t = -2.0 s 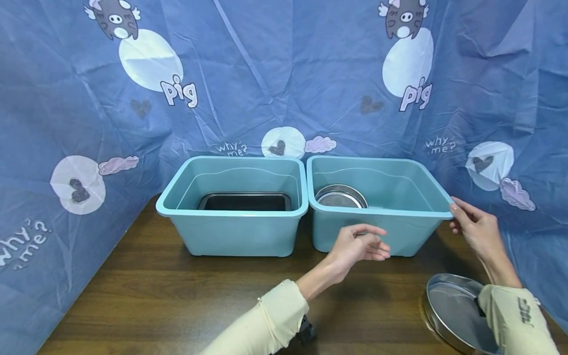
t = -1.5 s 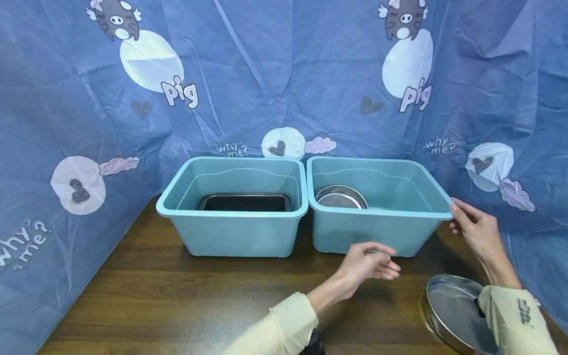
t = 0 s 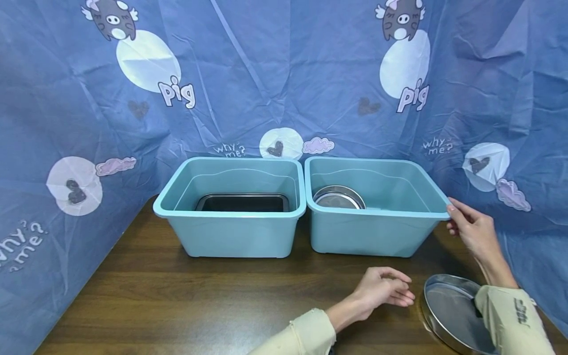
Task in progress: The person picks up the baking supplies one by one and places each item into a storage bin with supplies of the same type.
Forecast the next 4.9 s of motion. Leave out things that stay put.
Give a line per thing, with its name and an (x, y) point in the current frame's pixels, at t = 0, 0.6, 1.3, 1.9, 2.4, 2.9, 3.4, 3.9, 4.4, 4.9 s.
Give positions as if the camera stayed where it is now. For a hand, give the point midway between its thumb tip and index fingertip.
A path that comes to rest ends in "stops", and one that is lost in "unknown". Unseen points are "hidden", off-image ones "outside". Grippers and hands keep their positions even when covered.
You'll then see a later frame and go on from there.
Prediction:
round metal sieve: (461, 315) (461, 315) (461, 315) (461, 315) (461, 315) (461, 314) (460, 313) (459, 312) (457, 310) (454, 305)
left hand: (402, 279) (411, 287) (414, 290) (420, 290) (421, 290) (423, 291) (422, 291) (419, 289) (417, 285) (413, 281)

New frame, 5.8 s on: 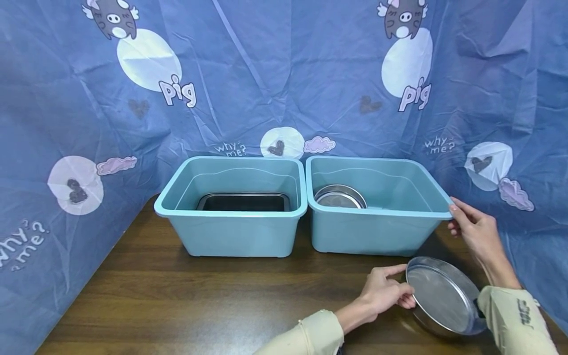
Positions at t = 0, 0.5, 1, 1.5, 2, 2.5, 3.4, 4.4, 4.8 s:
round metal sieve: (446, 297) (440, 294) (431, 289) (427, 286) (431, 287) (433, 287) (432, 280) (438, 270) (436, 263)
left hand: (404, 273) (400, 269) (390, 265) (386, 263) (388, 263) (389, 263) (387, 257) (389, 247) (387, 242)

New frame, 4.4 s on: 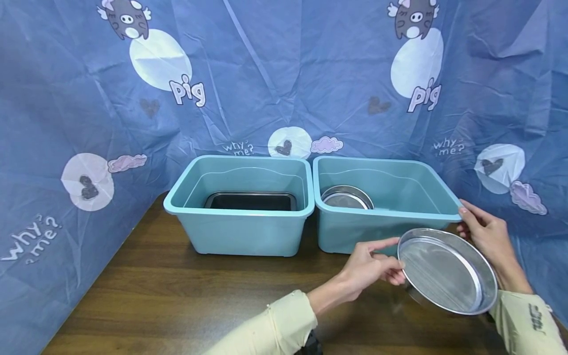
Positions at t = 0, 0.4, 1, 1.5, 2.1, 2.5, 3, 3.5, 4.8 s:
round metal sieve: (447, 272) (446, 265) (443, 256) (445, 249) (445, 239) (437, 230) (424, 214) (414, 203) (395, 190)
left hand: (397, 249) (395, 243) (391, 236) (392, 230) (392, 221) (385, 214) (378, 202) (370, 194) (357, 184)

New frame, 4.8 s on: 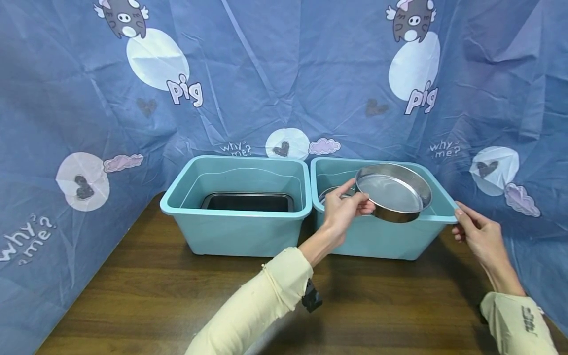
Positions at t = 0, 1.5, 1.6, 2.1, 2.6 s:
round metal sieve: (393, 191) (357, 206) stops
left hand: (355, 185) (349, 179) (349, 180) (352, 188) (345, 207)

